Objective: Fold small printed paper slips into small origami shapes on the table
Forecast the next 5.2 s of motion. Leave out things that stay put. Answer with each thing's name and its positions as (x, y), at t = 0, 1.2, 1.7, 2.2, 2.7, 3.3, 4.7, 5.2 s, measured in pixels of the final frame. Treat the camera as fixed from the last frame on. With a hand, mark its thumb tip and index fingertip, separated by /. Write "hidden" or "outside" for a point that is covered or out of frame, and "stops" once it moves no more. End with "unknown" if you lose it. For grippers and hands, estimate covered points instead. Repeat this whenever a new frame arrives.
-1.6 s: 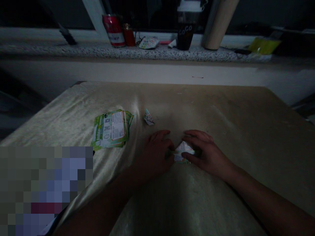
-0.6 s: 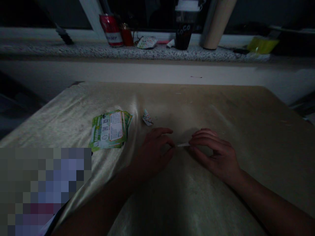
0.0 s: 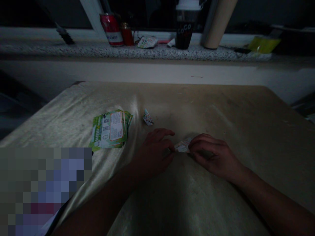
printed paper slip folded into a triangle: (183, 147) (179, 153) (179, 154) (179, 153) (178, 153) (178, 153) (179, 155) (187, 152)
left hand: (171, 154)/(174, 153) (176, 160)/(176, 158) (175, 158)/(175, 156) (170, 158)/(172, 156) (172, 157)/(171, 156) (175, 159)/(172, 157) (171, 157)/(168, 156) (174, 158)/(178, 153)
right hand: (194, 152)/(190, 155) (182, 159)/(178, 160) (181, 160)/(179, 161) (181, 160)/(179, 161) (177, 158)/(179, 161) (179, 159)/(180, 163) (186, 163)/(179, 162) (200, 141)/(194, 140)

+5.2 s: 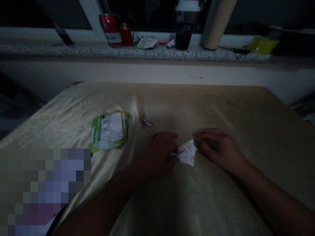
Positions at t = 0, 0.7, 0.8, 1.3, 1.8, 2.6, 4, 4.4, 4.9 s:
printed paper slip folded into a triangle: (187, 153) (187, 153) (187, 154) (181, 168) (181, 169) (181, 171) (183, 177) (185, 181) (186, 180)
left hand: (174, 158)/(178, 154) (180, 162)/(184, 155) (180, 162)/(185, 152) (185, 161)/(181, 164) (187, 161)/(181, 164) (187, 160)/(183, 164) (189, 164)/(185, 173) (192, 168)/(186, 176) (191, 166)/(186, 175)
right hand: (200, 142)/(194, 140) (195, 143)/(193, 143) (194, 143)/(193, 142) (191, 153)/(190, 148) (190, 163)/(189, 154) (188, 162)/(190, 156) (192, 168)/(203, 174) (193, 165)/(203, 178) (194, 172)/(206, 174)

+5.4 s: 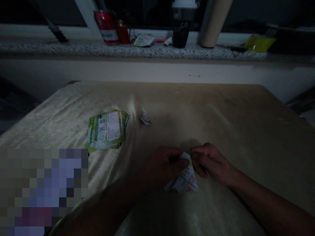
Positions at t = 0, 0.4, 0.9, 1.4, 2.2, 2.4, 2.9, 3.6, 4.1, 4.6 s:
printed paper slip folded into a triangle: (185, 176) (186, 179) (181, 153) (185, 154) (181, 155) (181, 154) (181, 153) (180, 151) (180, 151) (178, 149)
left hand: (189, 162)/(185, 170) (190, 160)/(183, 170) (177, 141)/(176, 143) (173, 164)/(175, 145) (176, 166)/(175, 152) (177, 163)/(175, 155) (177, 161)/(174, 159) (174, 162)/(176, 157) (173, 160)/(174, 158) (172, 157)/(169, 157)
right hand: (193, 157)/(202, 173) (193, 163)/(203, 170) (193, 145)/(189, 139) (190, 146)/(192, 147) (192, 164)/(187, 153) (190, 165)/(184, 156) (190, 163)/(182, 161) (191, 162)/(176, 157) (191, 161)/(184, 156) (189, 154)/(183, 154)

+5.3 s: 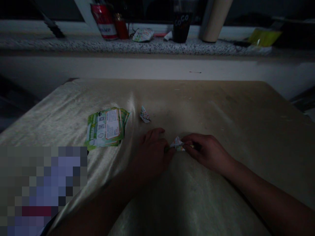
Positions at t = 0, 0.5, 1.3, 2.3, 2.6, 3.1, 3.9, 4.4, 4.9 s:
left hand: (173, 149)/(168, 151) (174, 146)/(168, 148) (174, 146)/(169, 147) (180, 147)/(168, 146) (179, 148)/(168, 146) (176, 147)/(168, 147) (177, 147)/(168, 147) (179, 148)/(171, 147) (173, 148)/(168, 149)
right hand: (186, 146)/(181, 143) (186, 146)/(184, 144) (186, 145)/(185, 145) (186, 146)/(183, 142) (185, 148)/(181, 140) (187, 147)/(182, 139) (193, 142)/(194, 143) (186, 148)/(189, 150) (186, 147)/(189, 149)

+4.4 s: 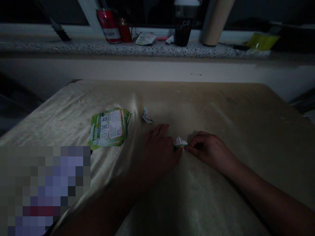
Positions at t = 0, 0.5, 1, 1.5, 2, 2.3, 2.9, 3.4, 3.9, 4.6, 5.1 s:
printed paper slip folded into a triangle: (180, 144) (180, 144) (179, 145) (179, 145) (180, 146) (182, 144) (186, 144) (189, 145) (189, 147) (189, 149) (189, 150)
left hand: (181, 149)/(172, 147) (175, 149)/(170, 149) (165, 149)/(163, 151) (162, 149)/(164, 148) (169, 153)/(168, 149) (170, 153)/(171, 153) (172, 149)/(172, 150) (176, 149)/(174, 151) stops
right hand: (187, 148)/(190, 150) (187, 147)/(190, 150) (187, 148)/(191, 150) (188, 148)/(191, 150) (188, 147)/(190, 149) (188, 148)/(183, 140) (188, 147)/(186, 143) (186, 146)/(186, 149) (187, 144)/(188, 154) stops

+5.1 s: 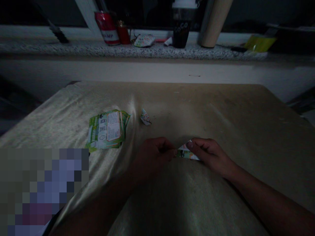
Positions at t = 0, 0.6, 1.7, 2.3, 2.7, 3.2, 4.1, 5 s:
left hand: (176, 151)/(174, 154) (181, 156)/(182, 158) (179, 155)/(178, 158) (179, 155)/(176, 159) (178, 153)/(175, 157) (178, 154)/(175, 157) (180, 155)/(176, 157) (185, 161)/(174, 144)
right hand: (187, 145)/(187, 156) (186, 146)/(186, 157) (185, 153)/(190, 160) (186, 149)/(190, 160) (188, 149)/(195, 160) (187, 147)/(196, 160) (186, 151)/(192, 163) (186, 152)/(190, 163)

